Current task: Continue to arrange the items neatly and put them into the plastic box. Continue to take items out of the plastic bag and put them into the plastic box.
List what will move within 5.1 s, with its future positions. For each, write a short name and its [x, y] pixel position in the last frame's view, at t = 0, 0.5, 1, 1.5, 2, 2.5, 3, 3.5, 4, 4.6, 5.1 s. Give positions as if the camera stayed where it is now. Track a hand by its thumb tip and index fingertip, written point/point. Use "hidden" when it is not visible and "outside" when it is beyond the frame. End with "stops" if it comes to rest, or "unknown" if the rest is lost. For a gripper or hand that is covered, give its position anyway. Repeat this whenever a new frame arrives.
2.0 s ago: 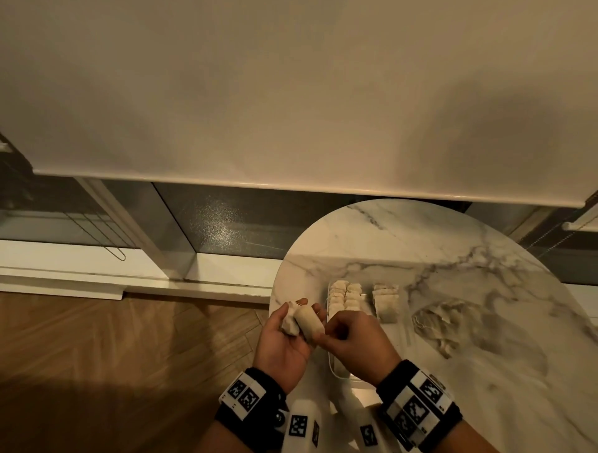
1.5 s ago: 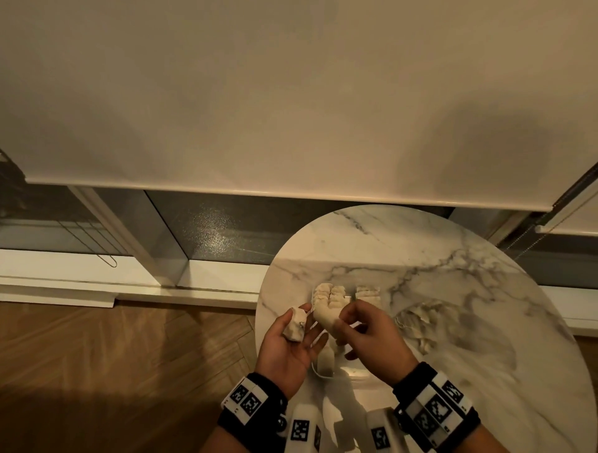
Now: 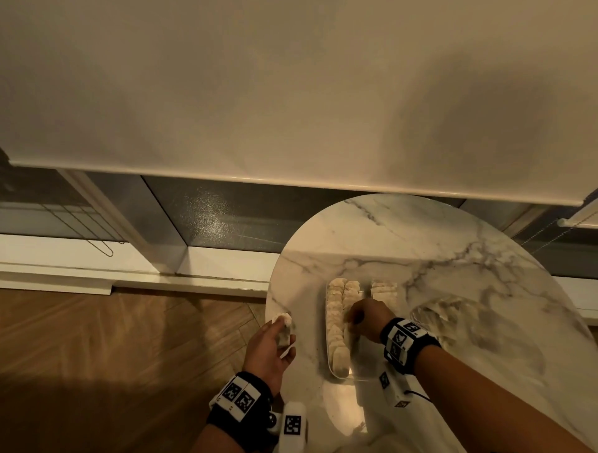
white tea bag: [283, 332] [295, 326] [330, 328] [364, 333] [365, 349] [357, 345] [355, 338] [358, 353] [354, 354] [354, 354] [359, 353]
left hand: [287, 319]/[289, 319] [296, 314]/[301, 312] [327, 319]/[337, 314] [323, 333]/[321, 324] [329, 354]/[323, 334] [327, 346]/[323, 331] [323, 345]/[321, 332] [341, 358]/[327, 333] [343, 356]/[331, 340] [344, 361]/[331, 343] [342, 331]/[333, 314]
right hand: [351, 331]/[347, 323] [352, 345]/[362, 337] [334, 323]/[334, 322] [373, 327]/[375, 331] [371, 350]/[372, 346] [360, 343]/[362, 340] [364, 335]/[359, 332] [371, 352]/[362, 347] [358, 355]/[363, 348] [360, 355]/[363, 352] [390, 336]/[387, 333]

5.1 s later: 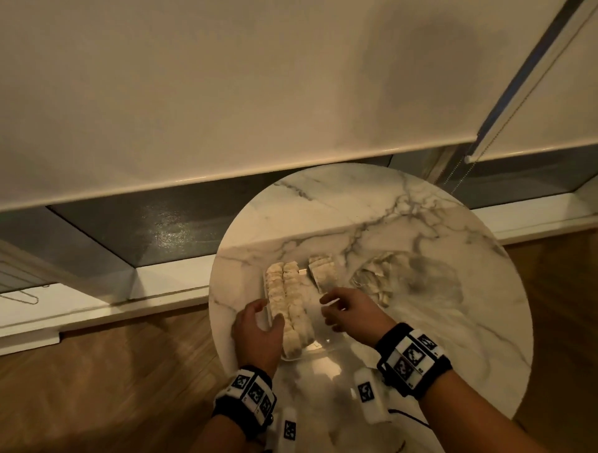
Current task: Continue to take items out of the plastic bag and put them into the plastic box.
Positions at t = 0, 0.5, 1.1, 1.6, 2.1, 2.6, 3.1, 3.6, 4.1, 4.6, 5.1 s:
clear plastic bag: [409, 291] [409, 291] [409, 285] [410, 256] [426, 273] [420, 264] [410, 264] [410, 259] [416, 275] [427, 269] [427, 269]
bunch of white tea bags: hidden hidden hidden hidden hidden hidden hidden hidden [464, 277] [511, 242] [421, 261]
left hand: [281, 315]/[269, 301] [437, 356]/[431, 334] [433, 338]/[451, 294] [425, 315]/[431, 253] [472, 338]/[481, 263] [467, 311]/[481, 239] [445, 301]/[453, 234] [431, 289]/[429, 244] [420, 298]/[411, 267] [392, 270]/[407, 270] [392, 247]/[417, 237]
right hand: [323, 308]/[321, 305] [455, 345]/[430, 338] [434, 282]/[426, 282] [430, 250]/[429, 250] [417, 272]/[424, 276] [418, 284]/[408, 256] [414, 267]/[408, 251] [417, 272]/[410, 271] [458, 283]/[451, 274] [504, 243]/[495, 239] [436, 262]/[410, 259]

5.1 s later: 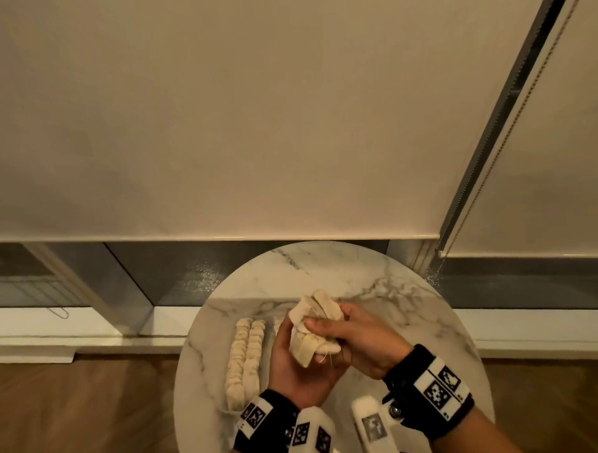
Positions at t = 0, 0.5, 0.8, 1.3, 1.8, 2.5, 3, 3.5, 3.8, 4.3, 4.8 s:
bunch of white tea bags: [314, 328] [271, 347] [256, 343] [242, 344] [232, 351] [166, 374] [138, 387] [142, 386] [143, 385] [146, 380] [162, 378]
white tea bag: hidden hidden hidden [247, 327] [231, 331] [243, 352] [248, 398] [246, 398] [251, 398] [247, 399] [245, 400]
left hand: [300, 313]/[329, 310] [259, 326]/[286, 327] [251, 323]/[272, 324] [235, 321]/[256, 319] [229, 324]/[248, 319] [160, 356]/[186, 345] [131, 368]/[157, 359] [136, 366]/[160, 359] [136, 371]/[166, 360] [140, 369]/[169, 359] [157, 357]/[185, 352]
right hand: [305, 326]/[298, 323] [264, 355]/[272, 338] [244, 352]/[262, 322] [251, 335]/[266, 340] [240, 339]/[247, 340] [253, 344]/[255, 346] [251, 396]/[250, 389] [258, 394]/[255, 389] [256, 397]/[262, 386] [251, 403]/[258, 399] [248, 399]/[259, 398]

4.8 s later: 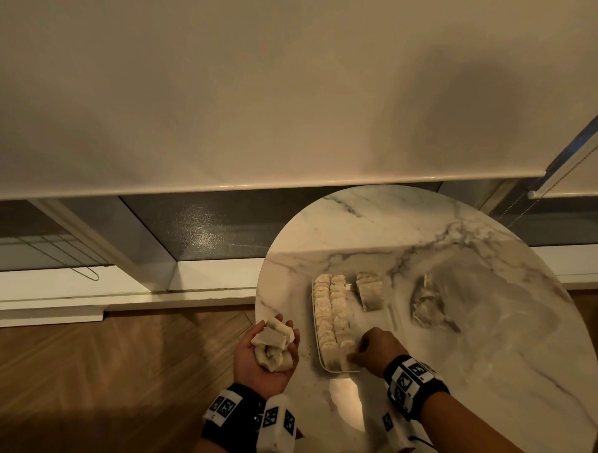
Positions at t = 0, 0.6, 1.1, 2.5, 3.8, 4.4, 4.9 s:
bunch of white tea bags: [274, 346] [297, 337] [308, 343] [294, 341] [293, 331] [310, 332] [313, 343]
white tea bag: hidden [295, 327] [306, 322] [376, 298] [369, 298] [375, 292] [375, 292]
white tea bag: hidden hidden hidden [299, 326] [296, 317] [315, 313] [323, 316]
left hand: [272, 326]/[283, 315] [291, 312]/[309, 309] [303, 312]/[328, 310] [291, 314]/[305, 312] [287, 306]/[302, 302] [303, 302]/[328, 300] [301, 302]/[331, 301]
right hand: [350, 355]/[359, 353] [321, 321]/[326, 315] [309, 323]/[310, 324] [383, 303]/[379, 302] [376, 282]/[370, 280] [326, 319]/[334, 323] [333, 323]/[341, 326]

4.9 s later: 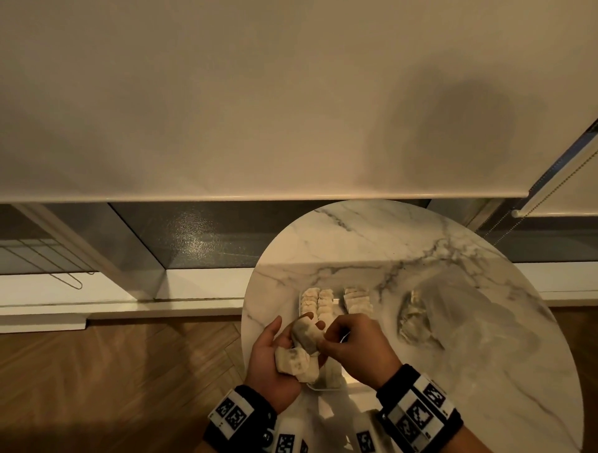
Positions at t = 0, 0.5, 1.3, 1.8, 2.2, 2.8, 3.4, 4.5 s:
bunch of white tea bags: [296, 361] [289, 354] [277, 353] [266, 352] [260, 350] [263, 349] [265, 350] [294, 366]
white tea bag: [307, 333] [348, 296] [348, 314] [338, 310] [332, 296] hidden hidden hidden
white tea bag: hidden hidden [290, 326] [278, 325] [270, 323] [274, 322] [275, 324] [317, 328]
left hand: [286, 318]/[316, 318] [276, 319]/[306, 320] [265, 326]/[289, 322] [251, 327]/[276, 320] [251, 326]/[269, 318] [259, 321]/[275, 319] [253, 324]/[279, 320] [285, 326]/[316, 326]
right hand: [317, 341]/[325, 344] [356, 299]/[362, 303] [351, 320]/[348, 313] [346, 309]/[336, 303] [338, 292]/[332, 288] [340, 297]/[337, 277] [343, 290]/[340, 281] [327, 322]/[327, 326]

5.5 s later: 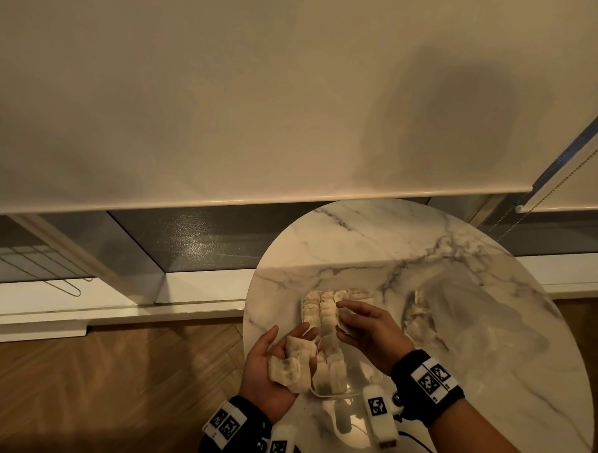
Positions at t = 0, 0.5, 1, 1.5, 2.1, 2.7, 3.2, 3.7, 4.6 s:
bunch of white tea bags: [292, 364] [296, 359] [288, 362] [283, 362] [279, 360] [279, 359] [286, 362] [293, 351] [280, 352]
white tea bag: [346, 319] [358, 315] [351, 324] [350, 323] [342, 310] [343, 307] [343, 307] stops
left hand: [283, 327]/[314, 327] [287, 323]/[315, 324] [278, 326]/[309, 326] [272, 326]/[301, 326] [268, 326]/[296, 323] [270, 324]/[297, 322] [275, 326]/[304, 326] [277, 324]/[307, 321] [266, 331]/[289, 322]
right hand: [341, 319]/[336, 310] [358, 314]/[357, 315] [351, 311]/[352, 313] [354, 320]/[348, 324] [351, 304]/[346, 305] [353, 299]/[349, 297] [344, 319]/[336, 313] [322, 323]/[320, 325] [312, 355]/[319, 357]

